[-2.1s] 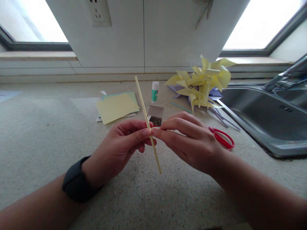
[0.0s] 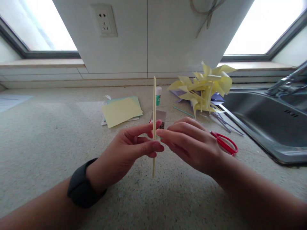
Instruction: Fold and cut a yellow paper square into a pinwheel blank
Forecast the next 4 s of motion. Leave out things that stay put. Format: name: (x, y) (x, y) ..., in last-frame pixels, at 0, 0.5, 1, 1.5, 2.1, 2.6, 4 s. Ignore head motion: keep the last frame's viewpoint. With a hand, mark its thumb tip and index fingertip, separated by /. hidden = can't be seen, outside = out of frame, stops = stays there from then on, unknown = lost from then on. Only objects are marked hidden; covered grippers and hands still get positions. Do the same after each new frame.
left hand: (161, 146)/(162, 123) (158, 141)/(159, 121) (158, 140)/(159, 124) (160, 141)/(158, 127) (159, 140)/(159, 120) (160, 143)/(163, 121) (156, 136)/(158, 131)
right hand: (165, 142)/(159, 135) (165, 143)/(164, 137) (164, 143)/(163, 137) (164, 143)/(162, 137) (165, 141)/(164, 138) (163, 141)/(162, 139) (157, 142)/(158, 140)

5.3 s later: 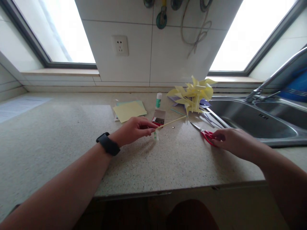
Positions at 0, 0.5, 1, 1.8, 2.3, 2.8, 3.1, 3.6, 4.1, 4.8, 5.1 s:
thin yellow paper stick: (165, 125) (163, 126) (163, 125) (161, 125) (161, 126) (159, 121) (158, 119) (145, 116) (137, 118) (139, 113) (141, 114)
small roll of clear tape: (156, 135) (154, 135) (155, 134) (153, 133) (153, 134) (151, 136) (151, 136) (151, 136) (151, 136) (164, 115) (169, 122)
red-handled scissors: (205, 134) (191, 137) (179, 133) (174, 132) (173, 133) (181, 129) (198, 127) (200, 128) (200, 133) stops
left hand: (155, 131)/(160, 129) (155, 129)/(160, 128) (154, 128)/(160, 127) (153, 128)/(159, 125) (153, 128)/(159, 126) (152, 124)/(155, 124) (150, 123)/(151, 123) (138, 121)/(138, 122) (135, 124)/(135, 120) (137, 119)/(136, 115) (136, 118)/(135, 119)
right hand: (209, 138)/(213, 142) (197, 145)/(198, 143) (180, 139)/(187, 135) (177, 139)/(184, 134) (175, 136)/(182, 136) (182, 133)/(190, 132) (199, 128)/(203, 129) (201, 129)/(202, 131) unknown

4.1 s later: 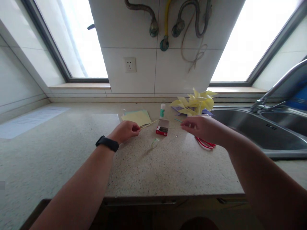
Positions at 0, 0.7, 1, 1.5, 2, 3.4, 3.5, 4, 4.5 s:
thin yellow paper stick: (143, 127) (145, 123) (146, 123) (146, 126) (142, 127) (136, 132) stops
small roll of clear tape: (155, 143) (168, 124) (172, 131) stops
yellow paper square: (136, 118) (136, 118) (136, 118) (136, 118) (136, 118) (129, 107) (127, 108) (136, 127) (151, 137)
left hand: (141, 132)/(141, 128) (143, 128)/(142, 124) (142, 127)/(141, 127) (142, 129)/(141, 131) (138, 132)/(137, 129) (119, 115)/(119, 116) (117, 116)/(118, 117) (122, 139)/(123, 141) (129, 150)/(132, 148)

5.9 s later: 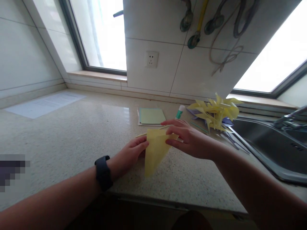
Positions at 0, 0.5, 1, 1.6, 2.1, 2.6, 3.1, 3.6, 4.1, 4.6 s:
yellow paper square: (156, 148) (156, 149) (157, 147) (159, 149) (160, 152) (162, 161) stops
left hand: (152, 142)/(157, 138) (152, 143)/(157, 139) (160, 159)/(161, 146) (157, 163)/(163, 150) (160, 155)/(163, 152) (160, 156)/(161, 163) (162, 162)/(165, 163) (162, 162)/(164, 164) (161, 161)/(162, 166) (161, 161)/(158, 169)
right hand: (166, 141)/(168, 140) (164, 140)/(163, 139) (164, 141)/(165, 139) (164, 142)/(163, 143) (165, 143)/(164, 145) (162, 147)/(164, 151) (162, 146)/(164, 152) stops

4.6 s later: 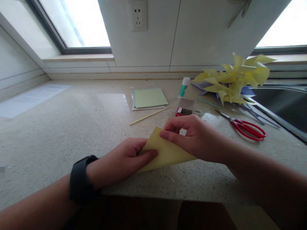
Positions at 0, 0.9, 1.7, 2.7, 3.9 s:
yellow paper square: (163, 151) (163, 152) (164, 153) (146, 122) (160, 154)
left hand: (160, 152)/(159, 161) (159, 152)/(159, 161) (159, 153)/(158, 163) (144, 127)/(148, 132) (149, 145)/(151, 162)
right hand: (160, 135)/(166, 142) (159, 135)/(165, 141) (162, 135)/(162, 138) (166, 114)/(160, 116) (160, 139)/(164, 137)

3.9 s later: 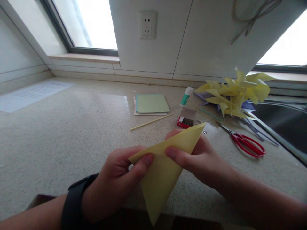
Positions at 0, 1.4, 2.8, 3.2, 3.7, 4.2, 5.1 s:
yellow paper square: (162, 167) (162, 168) (159, 156) (159, 154) (160, 156) (163, 160) (159, 159)
left hand: (151, 157)/(151, 175) (151, 156)/(154, 173) (149, 147)/(153, 159) (147, 148)/(151, 157) (148, 150)/(154, 158) (145, 153)/(153, 158) (147, 153)/(154, 157)
right hand: (163, 152)/(167, 150) (163, 150)/(164, 146) (180, 120)/(177, 128) (186, 115)/(181, 121) (190, 114)/(184, 115) (188, 117)/(186, 128) (205, 106)/(200, 114)

